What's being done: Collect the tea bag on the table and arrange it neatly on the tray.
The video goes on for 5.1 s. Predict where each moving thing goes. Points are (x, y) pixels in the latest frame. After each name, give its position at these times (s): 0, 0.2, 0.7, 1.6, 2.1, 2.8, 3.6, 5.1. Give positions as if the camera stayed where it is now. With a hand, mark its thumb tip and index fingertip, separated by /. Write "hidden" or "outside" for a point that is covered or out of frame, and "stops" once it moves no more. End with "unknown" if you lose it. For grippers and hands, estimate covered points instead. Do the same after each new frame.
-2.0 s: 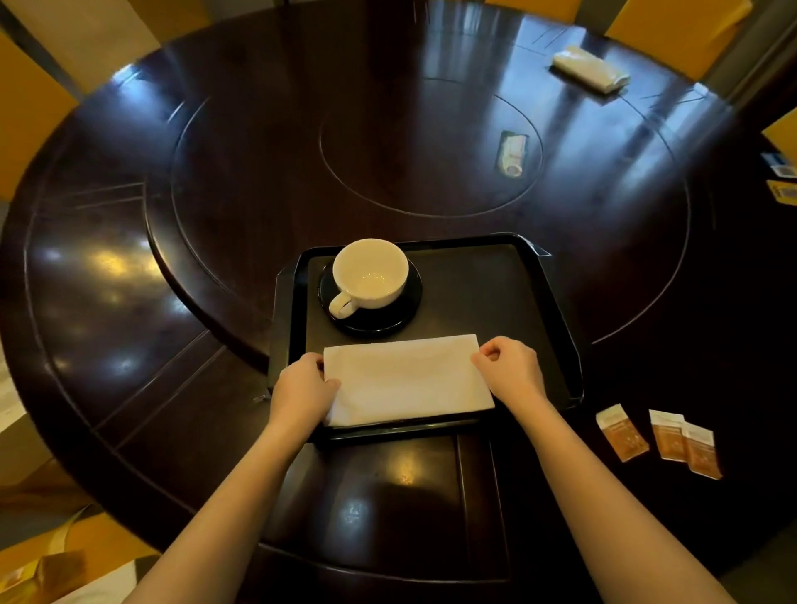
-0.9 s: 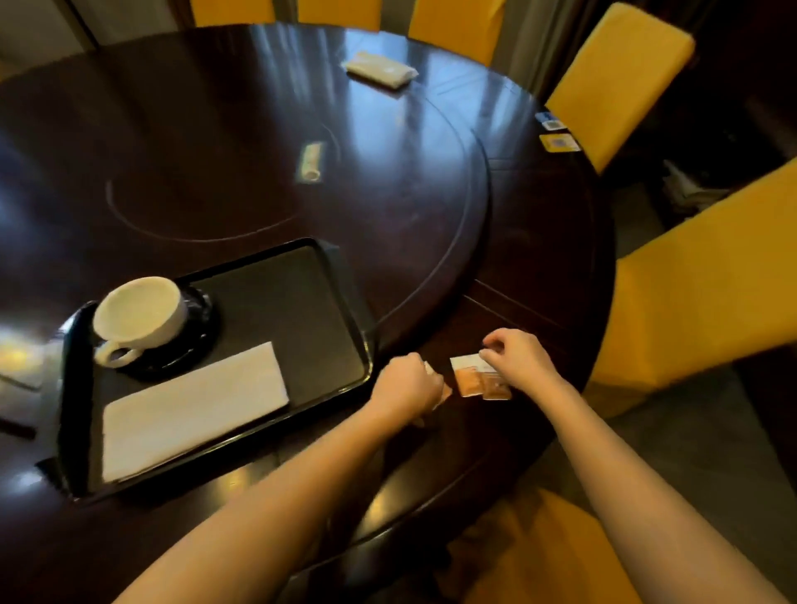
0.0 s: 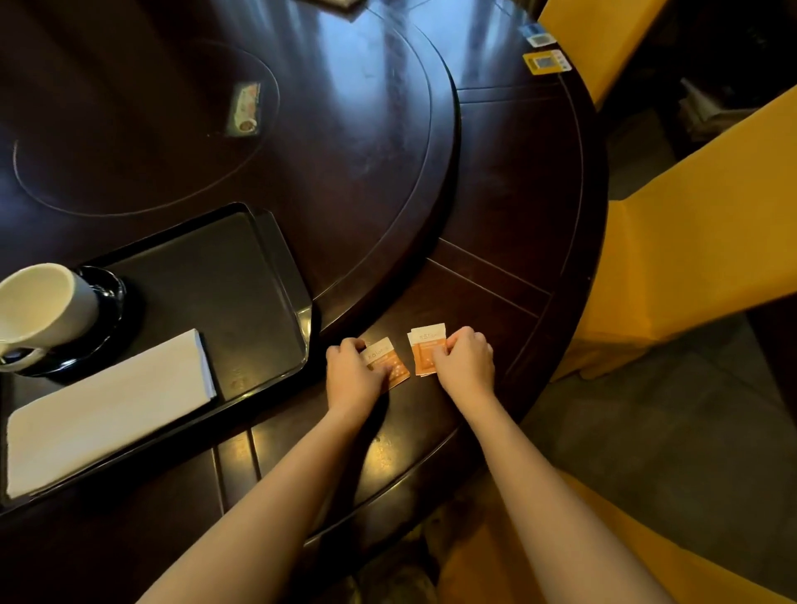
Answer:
orange and white tea bags: (415, 354) (410, 355) (402, 331) (179, 289) (194, 270) (197, 270) (199, 269) (210, 267)
left hand: (384, 363)/(360, 339) (388, 366)/(360, 345) (386, 341)/(381, 325) (168, 290)/(177, 274) (199, 282)/(191, 270) (206, 287)/(175, 259) (204, 284)/(177, 260) (212, 284)/(179, 248)
right hand: (441, 343)/(453, 340) (420, 346)/(456, 330) (408, 324)/(413, 307) (199, 279)/(195, 259) (209, 255)/(216, 251) (224, 259)/(219, 245) (207, 253)/(192, 242) (222, 276)/(226, 247)

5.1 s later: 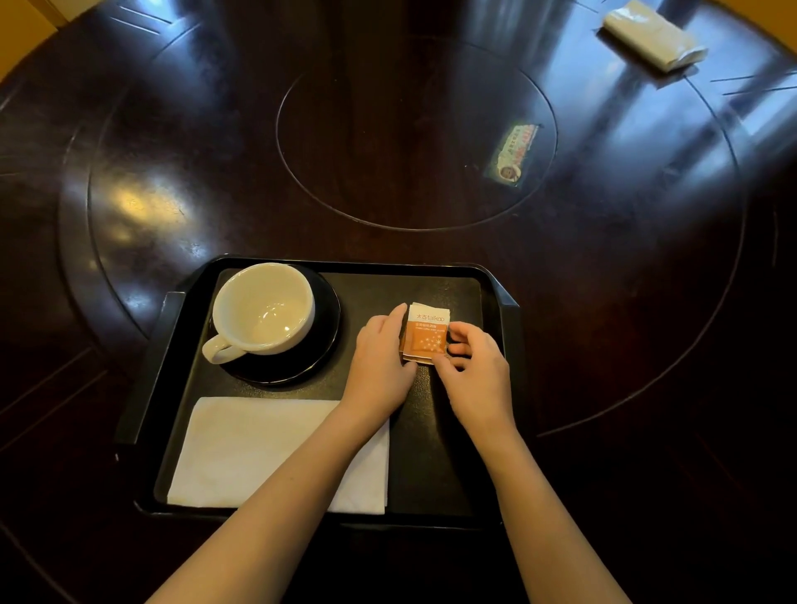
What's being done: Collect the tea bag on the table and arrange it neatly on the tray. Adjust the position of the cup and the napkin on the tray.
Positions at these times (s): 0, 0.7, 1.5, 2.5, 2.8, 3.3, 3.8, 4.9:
white cup: (264, 310) (264, 310) (264, 310) (264, 310) (272, 307) (296, 310) (300, 305) (302, 317)
black saucer: (279, 329) (279, 329) (279, 329) (279, 329) (275, 332) (294, 333) (294, 334) (301, 332)
left hand: (419, 354)/(404, 297) (413, 358)/(393, 302) (421, 346)/(408, 309) (213, 365)/(187, 316) (249, 372)/(231, 316) (254, 348)/(256, 320) (251, 317)/(265, 298) (248, 340)/(248, 295)
right hand: (435, 351)/(449, 318) (428, 361)/(444, 326) (428, 353)/(443, 319) (360, 324)/(353, 316) (331, 332)/(329, 336) (358, 344)/(374, 329) (300, 346)/(338, 288) (343, 365)/(372, 326)

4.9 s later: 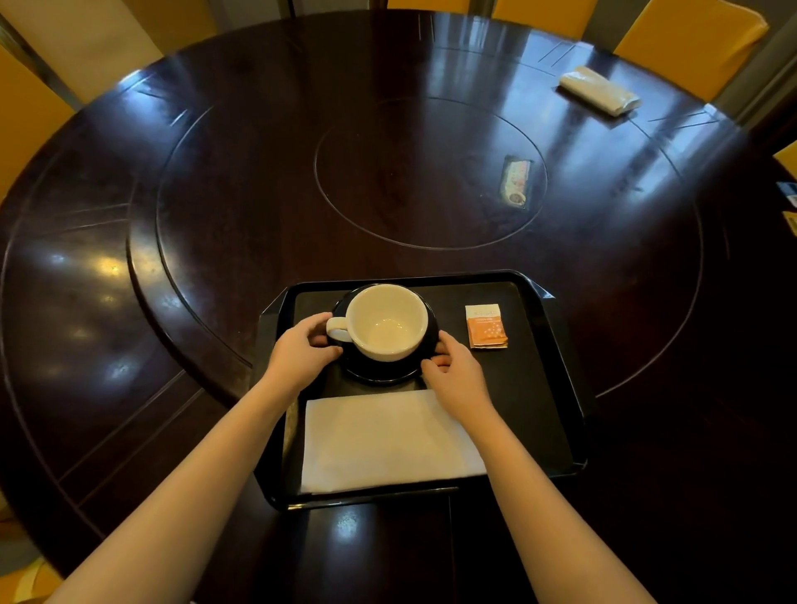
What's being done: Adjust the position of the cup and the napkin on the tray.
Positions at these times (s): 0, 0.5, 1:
folded white napkin: (390, 440) (400, 437) (430, 434)
left hand: (338, 348)/(330, 311) (338, 425)/(314, 382) (361, 431)/(342, 384)
right hand: (425, 359)/(440, 326) (471, 411)/(472, 395) (499, 404)/(500, 389)

